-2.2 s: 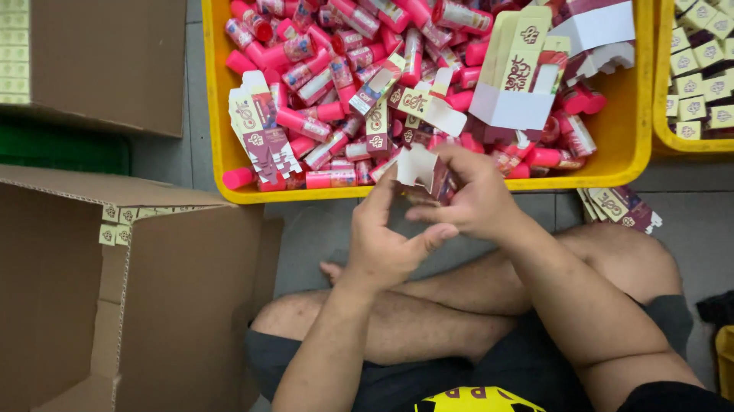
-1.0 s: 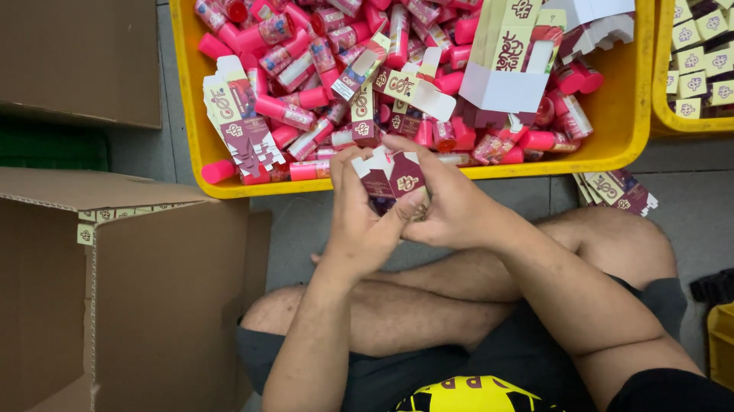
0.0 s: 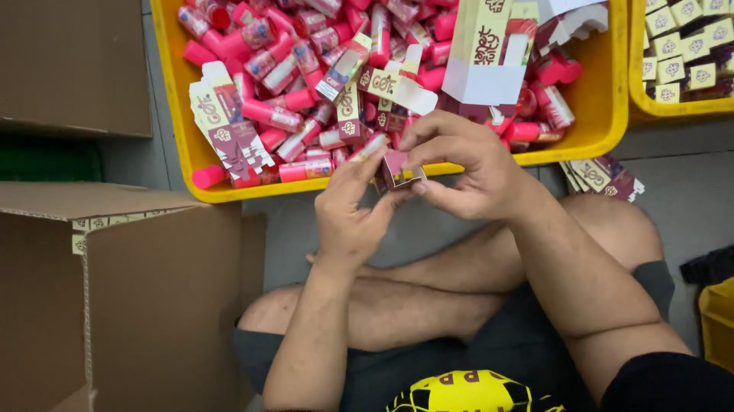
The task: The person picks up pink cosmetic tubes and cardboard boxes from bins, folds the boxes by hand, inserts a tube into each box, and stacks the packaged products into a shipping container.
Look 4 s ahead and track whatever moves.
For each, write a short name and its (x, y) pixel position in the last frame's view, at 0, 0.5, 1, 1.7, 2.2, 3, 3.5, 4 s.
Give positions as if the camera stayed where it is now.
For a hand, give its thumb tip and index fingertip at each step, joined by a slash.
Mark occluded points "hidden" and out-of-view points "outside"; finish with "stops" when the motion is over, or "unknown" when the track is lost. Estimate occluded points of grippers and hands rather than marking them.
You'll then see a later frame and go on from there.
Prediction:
cream and maroon cosmetic carton: (399, 171) (405, 176) (391, 176) (376, 171) (371, 166) (408, 208) (399, 179) (398, 183)
left hand: (415, 190)/(388, 146) (418, 197)/(409, 186) (403, 189)/(409, 193) (388, 179)/(393, 175) (383, 176)/(395, 168) (413, 210)/(409, 191) (408, 196)/(407, 196) (409, 203)/(407, 177)
right hand: (414, 188)/(405, 170) (438, 182)/(410, 187) (415, 203)/(409, 183) (403, 184)/(405, 165) (401, 187)/(398, 180) (429, 215)/(404, 150) (420, 193)/(417, 142) (427, 198)/(419, 147)

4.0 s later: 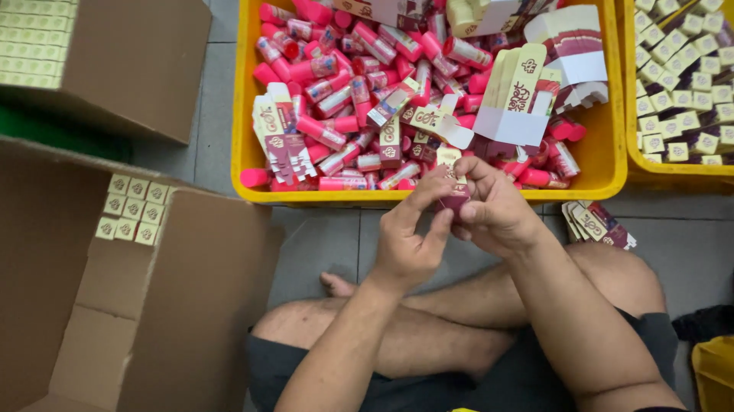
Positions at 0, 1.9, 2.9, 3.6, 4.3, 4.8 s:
cream and maroon cosmetic carton: (453, 183) (421, 111) stops
cream and maroon cosmetic carton: (282, 135) (242, 122) (447, 197) (423, 196) (450, 203) (445, 204)
left hand: (453, 209)/(454, 186) (257, 143)/(222, 140) (448, 243)/(415, 170) (443, 206)/(419, 185) (458, 230)/(443, 184) (456, 224)/(439, 181)
right hand: (463, 214)/(459, 170) (476, 300)/(493, 304) (430, 238)/(438, 195) (427, 210)/(439, 174) (446, 226)/(449, 170) (452, 225)/(452, 206)

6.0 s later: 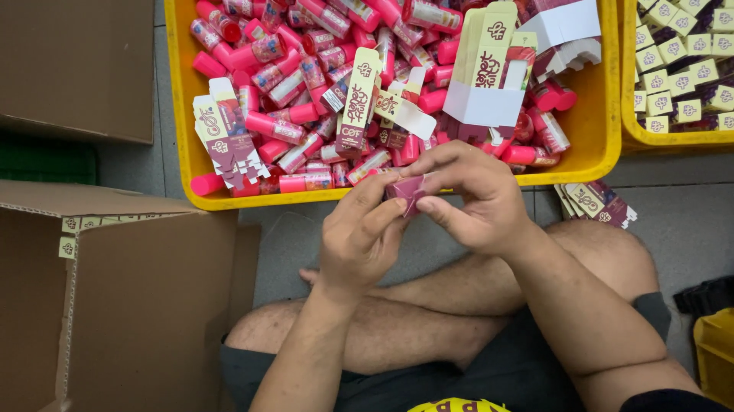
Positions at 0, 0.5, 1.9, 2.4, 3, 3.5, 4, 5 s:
cream and maroon cosmetic carton: (406, 192) (390, 186) (434, 194) (427, 181) (324, 68) (324, 86) stops
cream and maroon cosmetic carton: (227, 134) (227, 134) (227, 134) (227, 134) (227, 134) (215, 101) (204, 98) (416, 171)
left hand: (412, 206)/(410, 198) (405, 200)/(411, 192) (439, 237)/(430, 198) (418, 218)/(416, 196) (337, 153)/(349, 130) (252, 128)/(197, 110) (207, 128)/(168, 102) (426, 218)/(403, 142)
right hand: (417, 205)/(424, 195) (422, 204)/(433, 170) (454, 223)/(434, 167) (431, 223)/(428, 166) (448, 162)/(455, 140) (433, 153)/(435, 141) (436, 147)/(436, 138) (419, 207)/(429, 144)

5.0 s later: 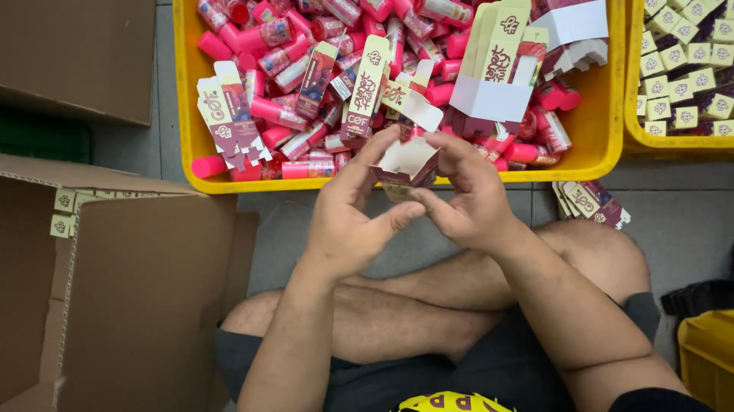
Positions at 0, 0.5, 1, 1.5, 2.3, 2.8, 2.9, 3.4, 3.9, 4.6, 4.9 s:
cream and maroon cosmetic carton: (406, 166) (410, 145) (434, 177) (424, 185) (430, 188) (425, 182) (425, 185) (417, 180) (405, 168) (408, 159) (424, 168)
left hand: (421, 214)/(395, 136) (441, 192)/(375, 142) (428, 205)/(418, 150) (422, 210)/(410, 149) (434, 200)/(444, 189) (425, 193)/(440, 192) (425, 192)/(437, 193) (417, 189)/(409, 183) (419, 188)/(428, 175) (403, 196)/(404, 194) (436, 224)/(424, 169)
right hand: (414, 202)/(422, 138) (411, 167)/(436, 139) (430, 205)/(439, 129) (427, 211)/(419, 180) (467, 191)/(439, 186) (443, 190)/(453, 180) (446, 207)/(445, 188) (436, 185)/(435, 184) (436, 187)/(443, 154) (423, 222)/(415, 159) (450, 209)/(436, 148)

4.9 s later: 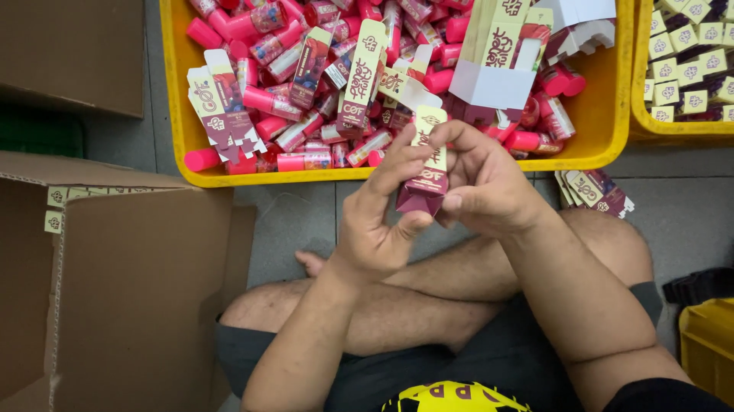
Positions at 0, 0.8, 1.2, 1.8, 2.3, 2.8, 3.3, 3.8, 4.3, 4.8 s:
cream and maroon cosmetic carton: (425, 164) (357, 117) (364, 145) stops
cream and maroon cosmetic carton: (222, 106) (222, 106) (222, 106) (219, 76) (249, 75) (434, 158) (438, 131) (444, 177) stops
left hand: (438, 220)/(427, 164) (403, 188)/(382, 150) (291, 100)/(226, 46) (227, 111)/(183, 86) (228, 96)/(196, 73) (419, 200)/(380, 123) (448, 192)/(400, 134) (433, 202)/(428, 148) (435, 208)/(427, 150) (431, 202)/(440, 191)
right hand: (450, 205)/(436, 144) (460, 159)/(466, 111) (445, 142)/(449, 125) (449, 130)/(450, 115) (452, 136)/(461, 112) (401, 189)/(429, 125) (424, 162)/(456, 133) (435, 211)/(455, 126) (436, 208)/(447, 186) (461, 181)/(439, 178)

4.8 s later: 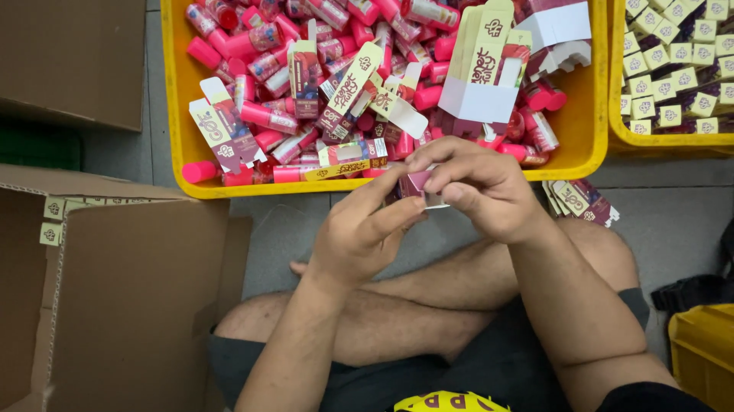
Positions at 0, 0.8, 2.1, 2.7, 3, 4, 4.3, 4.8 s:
cream and maroon cosmetic carton: (421, 189) (414, 185) (416, 192) (385, 97) stops
cream and maroon cosmetic carton: (225, 127) (225, 127) (225, 127) (225, 127) (224, 100) (419, 155) (430, 138) (416, 145)
left hand: (420, 213)/(427, 202) (414, 195)/(412, 187) (428, 217)/(422, 197) (329, 134)/(344, 94) (254, 123)/(202, 106) (418, 220)/(378, 116) (441, 188)/(392, 124) (426, 183)/(407, 144)
right hand: (448, 192)/(427, 189) (426, 189)/(430, 182) (452, 229)/(431, 141) (438, 146)/(443, 128) (439, 137)/(441, 128) (407, 200)/(422, 134) (408, 174)/(434, 136) (412, 198)/(439, 135)

